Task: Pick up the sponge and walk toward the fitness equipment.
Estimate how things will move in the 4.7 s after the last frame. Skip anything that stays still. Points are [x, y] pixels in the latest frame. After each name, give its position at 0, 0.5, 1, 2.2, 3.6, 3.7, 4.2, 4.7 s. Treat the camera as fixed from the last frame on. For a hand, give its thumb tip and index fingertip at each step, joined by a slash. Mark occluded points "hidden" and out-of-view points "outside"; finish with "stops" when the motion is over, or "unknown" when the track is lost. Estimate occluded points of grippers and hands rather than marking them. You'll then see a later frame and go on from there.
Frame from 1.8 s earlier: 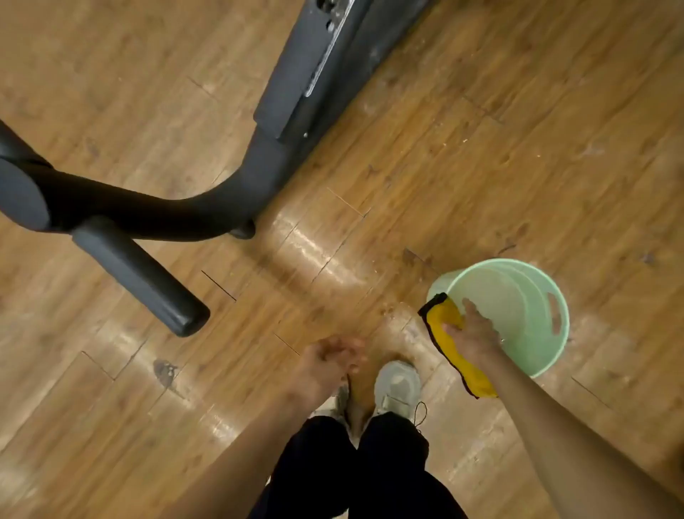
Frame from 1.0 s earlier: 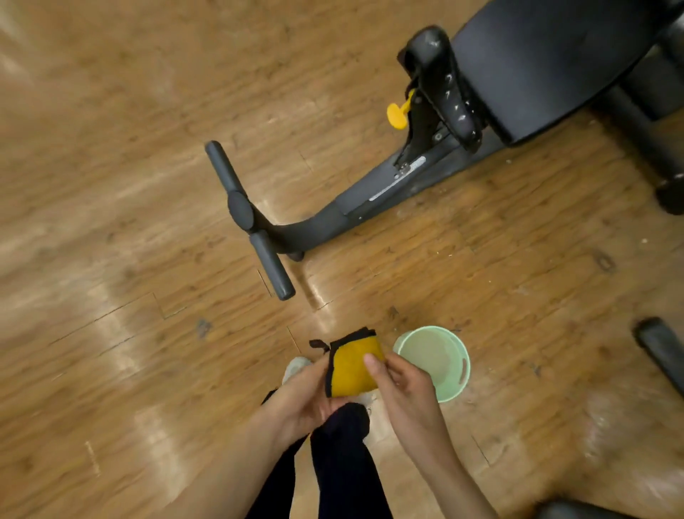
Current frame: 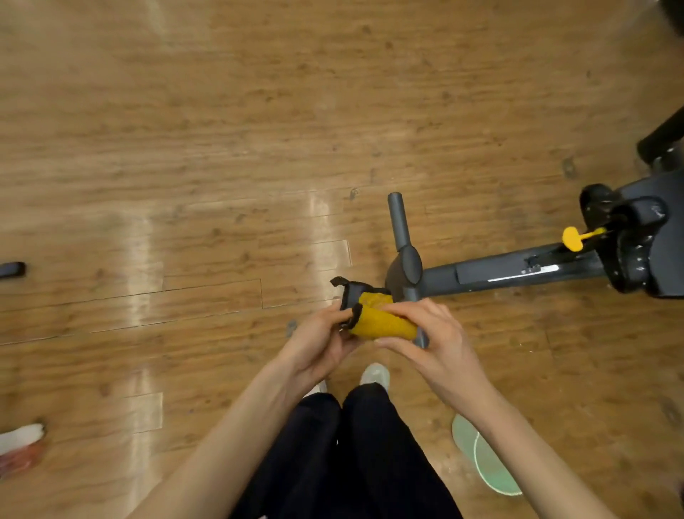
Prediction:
yellow sponge cloth with black trim: [379, 318] [382, 208] [346, 130] outside outside outside outside outside
left hand: [357, 311]/[373, 301] [377, 192]/[379, 192] [326, 107]/[320, 117] outside/[240, 0] outside outside outside outside
right hand: [375, 338]/[376, 314] [381, 184]/[388, 178] [328, 120]/[328, 130] outside outside outside outside outside

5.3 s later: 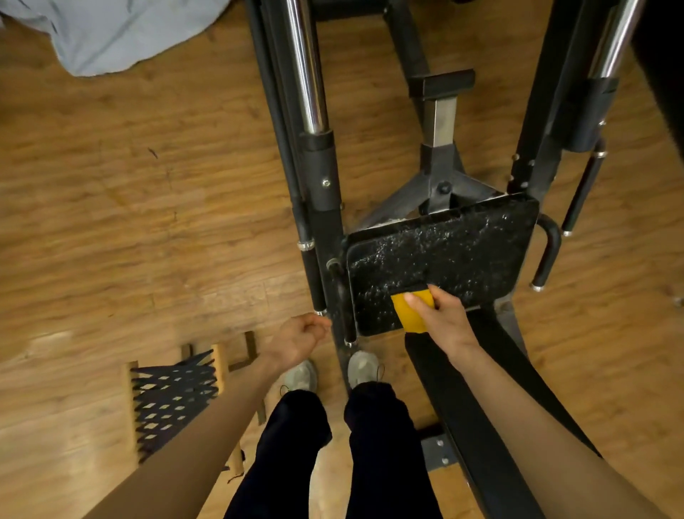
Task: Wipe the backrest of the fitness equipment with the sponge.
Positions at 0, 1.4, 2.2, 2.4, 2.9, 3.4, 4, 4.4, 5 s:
yellow sponge cloth with black trim: [414, 310] [389, 229] [359, 253] [355, 251] [360, 265] [364, 272] [371, 249] [371, 256] [414, 252]
left hand: [316, 330]/[327, 328] [343, 275]/[333, 257] [338, 275]/[333, 259] [336, 276]/[333, 259] [336, 276]/[333, 259] [338, 276]/[335, 259] [354, 268]/[349, 248] [352, 273]/[351, 248] [360, 269]/[355, 247]
right hand: [410, 294]/[415, 289] [378, 231]/[381, 224] [359, 264]/[350, 254] [352, 260]/[345, 249] [359, 274]/[352, 262] [363, 278]/[357, 268] [370, 255]/[362, 243] [368, 262]/[363, 251] [413, 261]/[410, 249]

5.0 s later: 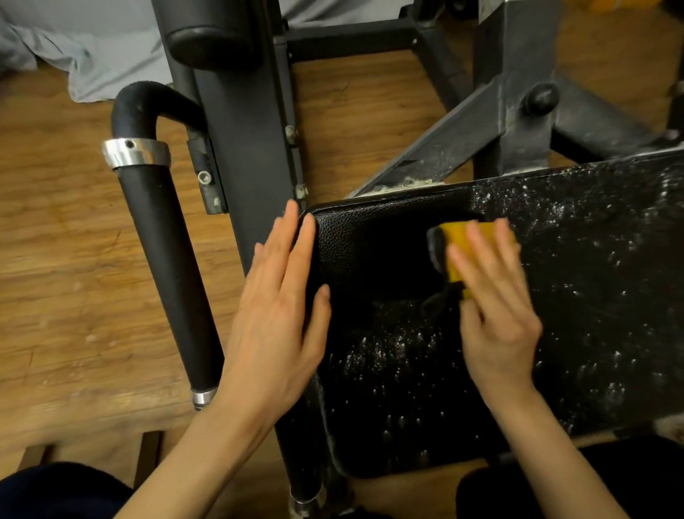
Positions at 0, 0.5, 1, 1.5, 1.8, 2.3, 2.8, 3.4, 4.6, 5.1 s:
yellow sponge cloth with black trim: [470, 254] [506, 234] [473, 214] [434, 182] [440, 167] [446, 172] [533, 156] [539, 178] [626, 176] [608, 157]
left hand: [324, 281]/[307, 213] [361, 256]/[363, 190] [368, 261]/[367, 192] [395, 242]/[386, 191] [398, 242]/[386, 197] [396, 246]/[382, 197] [405, 231]/[383, 195] [400, 227]/[394, 188] [483, 223]/[482, 175] [485, 225]/[479, 174]
right hand: [471, 280]/[460, 245] [490, 254]/[502, 219] [450, 233]/[466, 193] [443, 195]/[431, 169] [437, 167]/[433, 172] [419, 168]/[422, 176] [517, 142]/[518, 151] [539, 207]/[537, 167] [591, 203]/[611, 156] [616, 167]/[597, 138]

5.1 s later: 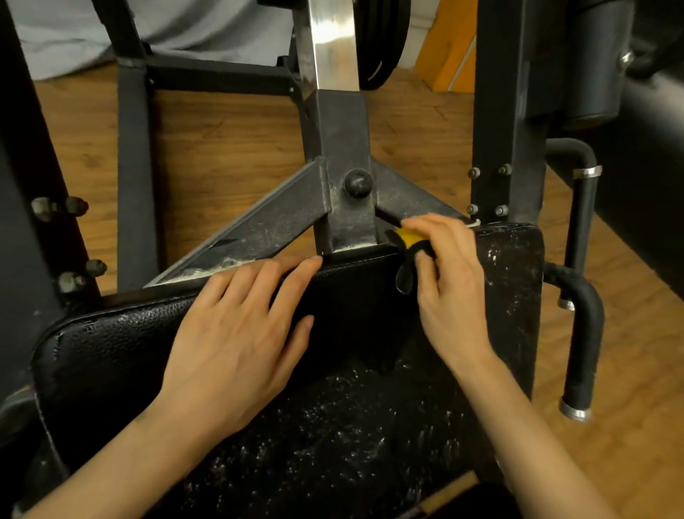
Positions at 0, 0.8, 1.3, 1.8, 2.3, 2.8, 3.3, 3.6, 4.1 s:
yellow sponge cloth with black trim: [415, 242] [388, 230] [429, 250] [483, 244] [473, 278] [483, 223] [497, 208] [519, 211] [512, 218]
left hand: [306, 316]/[302, 257] [350, 294]/[344, 259] [343, 301]/[344, 256] [400, 278]/[404, 229] [382, 293]/[388, 242] [378, 296]/[390, 244] [379, 298]/[390, 247] [382, 299]/[392, 248] [385, 293]/[393, 247]
right hand: [421, 251]/[404, 224] [373, 225]/[368, 226] [433, 278]/[428, 239] [470, 270]/[490, 236] [452, 300]/[475, 270] [487, 221]/[473, 219] [482, 204]/[475, 201] [515, 205]/[504, 199] [504, 238]/[518, 210]

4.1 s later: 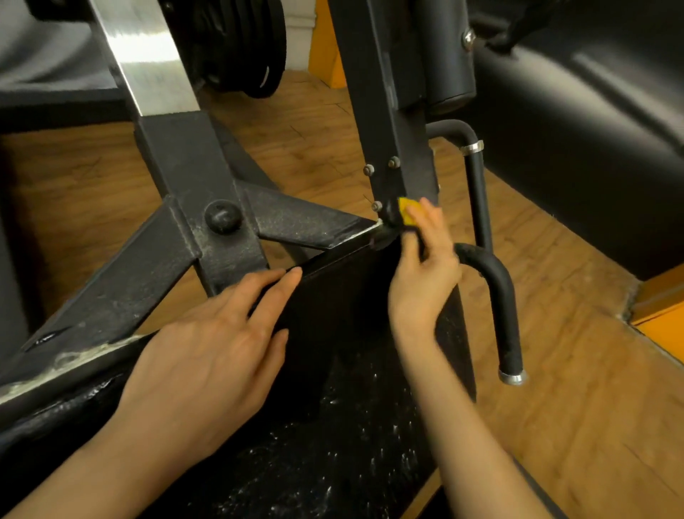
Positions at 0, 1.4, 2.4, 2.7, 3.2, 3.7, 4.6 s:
yellow sponge cloth with black trim: [407, 213] [445, 224] [442, 310] [455, 284] [405, 295] [446, 295] [457, 285]
left hand: [285, 335]/[288, 277] [349, 304]/[374, 264] [352, 311]/[379, 275] [353, 311]/[378, 275] [349, 311]/[377, 274] [352, 314]/[379, 279] [350, 321]/[381, 291]
right hand: [405, 235]/[411, 204] [443, 239]/[456, 213] [423, 318]/[443, 296] [437, 294]/[455, 277] [387, 312]/[404, 286] [439, 311]/[452, 291] [451, 296]/[460, 281]

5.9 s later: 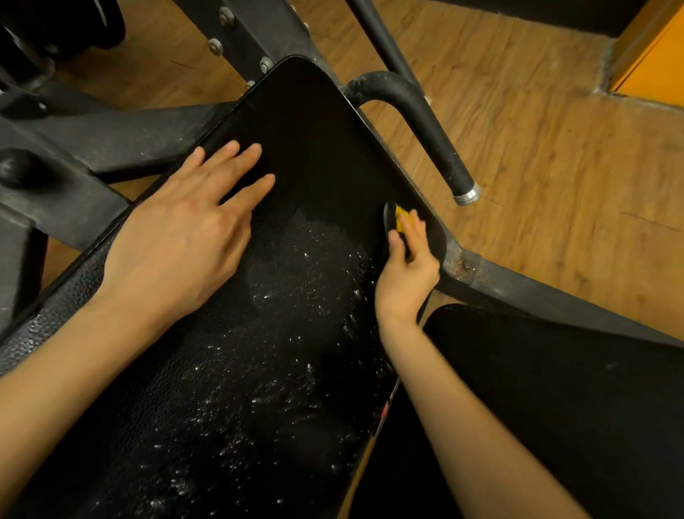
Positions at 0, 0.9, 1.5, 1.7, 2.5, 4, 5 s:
yellow sponge cloth with black trim: [398, 220] [433, 239] [436, 251] [414, 277] [403, 302] [393, 230] [336, 206]
left hand: [243, 210]/[262, 170] [244, 205]/[264, 167] [246, 210]/[265, 165] [248, 213]/[265, 165] [247, 222]/[265, 168] [231, 232]/[260, 187] [218, 218]/[246, 181]
right hand: [393, 239]/[405, 214] [433, 255]/[443, 236] [429, 276]/[438, 250] [412, 309]/[425, 265] [390, 335]/[411, 287] [393, 243]/[402, 219] [332, 216]/[349, 192]

